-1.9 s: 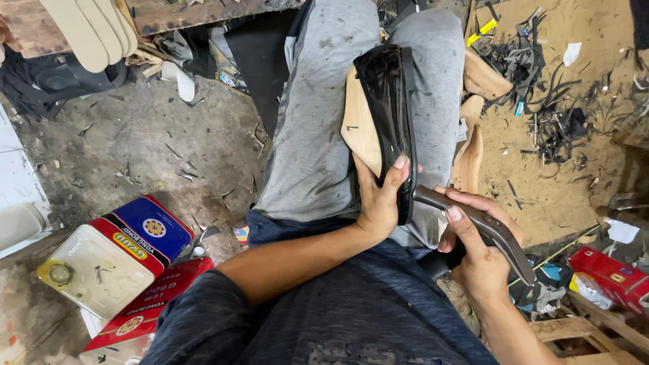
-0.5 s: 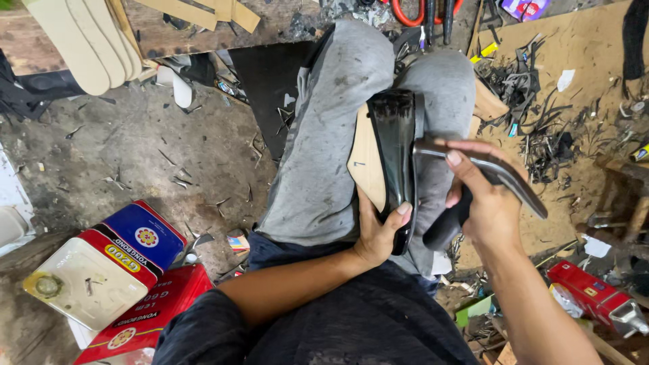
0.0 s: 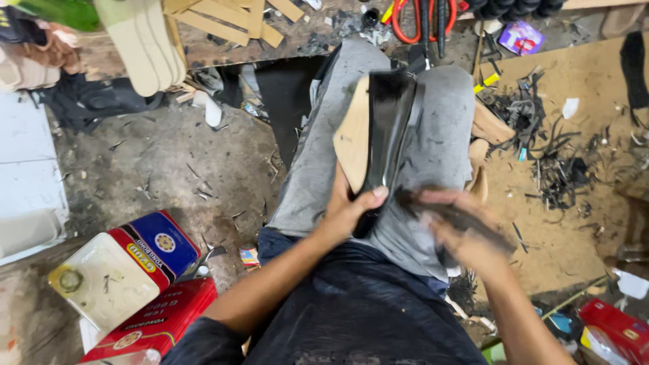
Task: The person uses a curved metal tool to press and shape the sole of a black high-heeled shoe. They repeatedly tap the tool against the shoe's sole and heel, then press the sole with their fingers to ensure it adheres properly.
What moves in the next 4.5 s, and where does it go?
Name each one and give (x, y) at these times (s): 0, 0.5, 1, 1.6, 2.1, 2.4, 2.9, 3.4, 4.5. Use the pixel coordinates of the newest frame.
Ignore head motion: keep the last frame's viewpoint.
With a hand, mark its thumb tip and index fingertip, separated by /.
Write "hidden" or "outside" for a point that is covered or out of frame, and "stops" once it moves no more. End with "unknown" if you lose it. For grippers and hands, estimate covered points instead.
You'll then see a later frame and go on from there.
black glossy shoe on wooden last: (377, 142) outside (452, 28) (446, 19) (358, 111) (367, 159) (372, 167) (371, 186) (369, 194)
curved metal hammer with black handle: (456, 223) (409, 271) (409, 271) (409, 271) (392, 263) (414, 273) (458, 191) (454, 197) (484, 145)
left hand: (383, 191)/(361, 145) (443, 41)/outside (469, 36)/(446, 51) (444, 43)/outside (334, 105)/(346, 88) (358, 163)/(359, 108) (401, 116)/(410, 107) (402, 145)/(405, 138) (391, 160)/(396, 151)
right hand: (423, 220)/(423, 195) outside outside outside (406, 266)/(387, 250) (415, 285)/(406, 265) (457, 178)/(447, 162) (439, 193)/(434, 185) (449, 162)/(446, 152)

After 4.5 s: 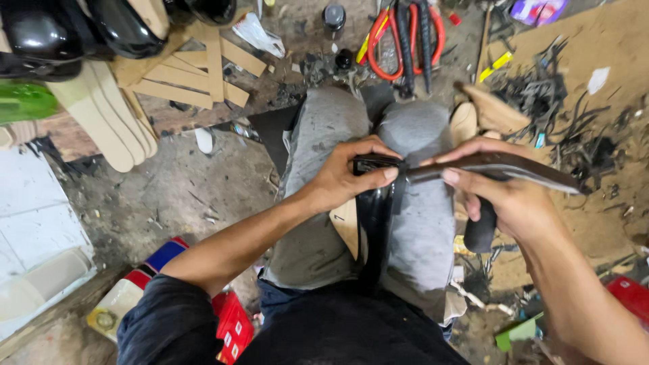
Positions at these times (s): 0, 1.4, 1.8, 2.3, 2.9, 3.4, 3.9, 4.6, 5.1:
black glossy shoe on wooden last: (371, 215) (372, 189) (369, 189) (358, 194) (372, 165) (380, 170) (379, 174) (384, 180) (387, 184)
curved metal hammer with black handle: (487, 177) (442, 276) (451, 284) (461, 266) (455, 269) (457, 259) (447, 247) (450, 227) (454, 215)
left hand: (391, 177)/(396, 165) (380, 193)/(366, 194) (381, 210)/(366, 211) (336, 203)/(307, 159) (374, 193)/(372, 175) (381, 202)/(376, 185) (383, 207)/(376, 184) (387, 213)/(378, 191) (391, 216)/(383, 195)
right hand: (451, 181)/(449, 166) (439, 228)/(433, 207) (448, 229)/(444, 204) (443, 237)/(435, 219) (431, 249)/(431, 237) (430, 236)/(435, 225) (425, 222)/(432, 212) (432, 201)/(441, 193) (428, 182)/(441, 174)

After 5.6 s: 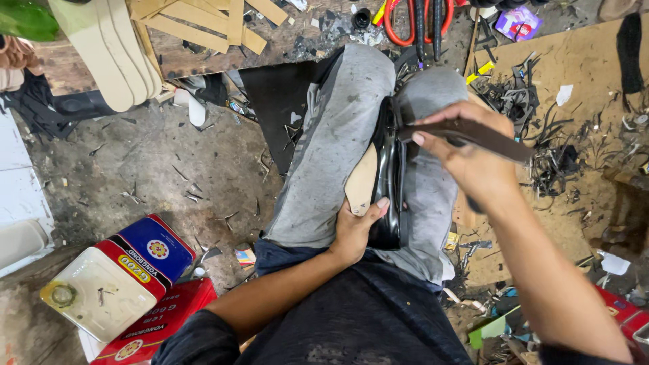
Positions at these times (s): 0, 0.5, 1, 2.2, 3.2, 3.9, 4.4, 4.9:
black glossy shoe on wooden last: (380, 177) (375, 159) (384, 65) (397, 65) (394, 66) (387, 67) (396, 66) (409, 67)
curved metal hammer with black handle: (469, 142) (484, 122) (618, 145) (412, 117) (456, 142) (491, 135) (516, 117) (402, 111)
left hand: (383, 203)/(377, 187) (374, 186)/(371, 157) (325, 24)/(322, 15) (340, 14)/(336, 16) (335, 9)/(329, 15) (331, 9)/(326, 14) (320, 5)/(338, 16) (312, 4)/(343, 17)
right hand: (415, 138)/(424, 126) (495, 103)/(478, 96) (579, 170)/(599, 151) (391, 133)/(397, 126) (432, 155)/(444, 138) (490, 154)/(471, 158) (491, 138)/(485, 152) (407, 139)/(410, 107)

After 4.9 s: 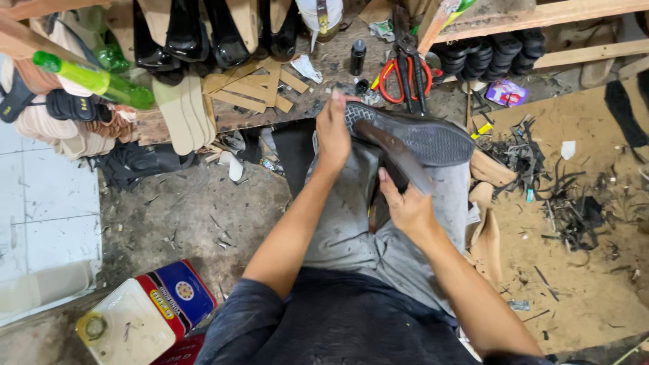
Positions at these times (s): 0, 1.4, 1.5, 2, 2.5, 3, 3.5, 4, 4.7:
black glossy shoe on wooden last: (408, 135) (400, 140) (398, 140) (392, 146) (394, 160) (393, 175) (396, 174) (389, 158) (398, 160)
curved metal hammer with black handle: (398, 162) (525, 218) (488, 205) (490, 210) (516, 213) (519, 212) (514, 194) (459, 181) (504, 228)
left hand: (330, 95)/(354, 103) (327, 98)/(349, 105) (326, 98)/(348, 107) (350, 116)/(346, 110) (354, 136)/(350, 127) (356, 151)/(350, 141) (368, 152)/(359, 143) (369, 136)/(363, 127) (365, 134)/(359, 126)
right hand: (403, 182)/(404, 159) (474, 205)/(469, 203) (456, 197)/(453, 197) (458, 203)/(471, 195) (481, 197)/(482, 178) (486, 206)/(475, 185) (469, 194)/(458, 181) (422, 175)/(419, 155) (476, 218)/(466, 194)

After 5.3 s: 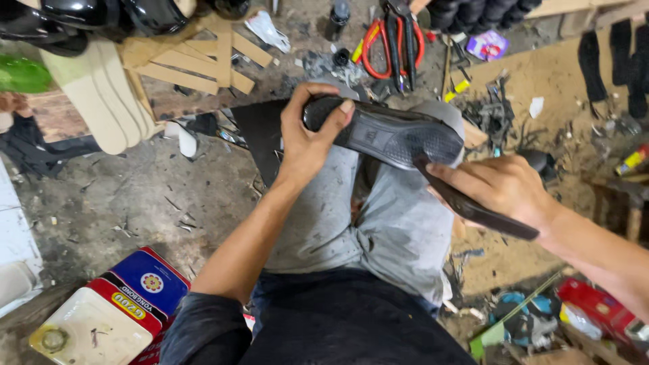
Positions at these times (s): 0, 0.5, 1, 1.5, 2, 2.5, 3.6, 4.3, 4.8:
black glossy shoe on wooden last: (383, 132) (388, 126) (386, 107) (377, 120) (371, 124) (378, 98) (377, 98) (382, 99) (399, 147)
curved metal hammer with black handle: (475, 205) (446, 196) hidden (546, 206) (554, 183) hidden (599, 288) (433, 229) (427, 327)
left hand: (348, 107)/(337, 95) (356, 102)/(344, 92) (349, 89)/(341, 81) (334, 90)/(328, 81) (334, 100)/(326, 90) (338, 64)/(338, 63) (306, 52)/(320, 64) (309, 57)/(327, 62) (350, 163)/(354, 136)
right hand: (445, 189)/(437, 163) (416, 170)/(415, 148) (379, 143)/(379, 120) (461, 163)/(463, 141) (439, 161)/(436, 138) (400, 104)/(415, 101) (489, 197)/(466, 184) (384, 183)/(390, 169) (470, 176)/(448, 182)

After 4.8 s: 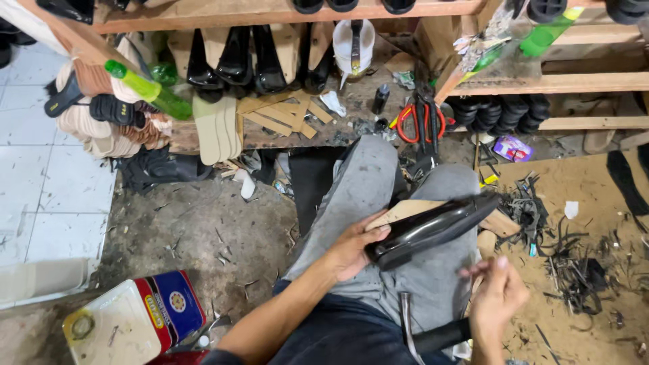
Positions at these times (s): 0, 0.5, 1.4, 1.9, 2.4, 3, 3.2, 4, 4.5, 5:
black glossy shoe on wooden last: (431, 225) (254, 20) outside outside outside outside outside outside outside hidden
second black glossy shoe on wooden last: hidden outside outside outside outside (396, 217) (390, 234) (396, 220) (376, 164) (366, 175)
black rubber sole: (629, 10) (629, 10) (629, 10) (629, 10) (629, 10) (629, 10) outside outside (420, 196) (377, 191)
left hand: (385, 226)/(391, 209) (220, 44)/(227, 21) outside unknown
right hand: (499, 260)/(477, 265) (443, 235)/(432, 244) (437, 230)/(427, 240) (434, 227)/(425, 237) (447, 237)/(436, 246) (632, 58)/(624, 69) outside (612, 96)/(643, 76) (443, 189)/(450, 172) (413, 189)/(416, 183)

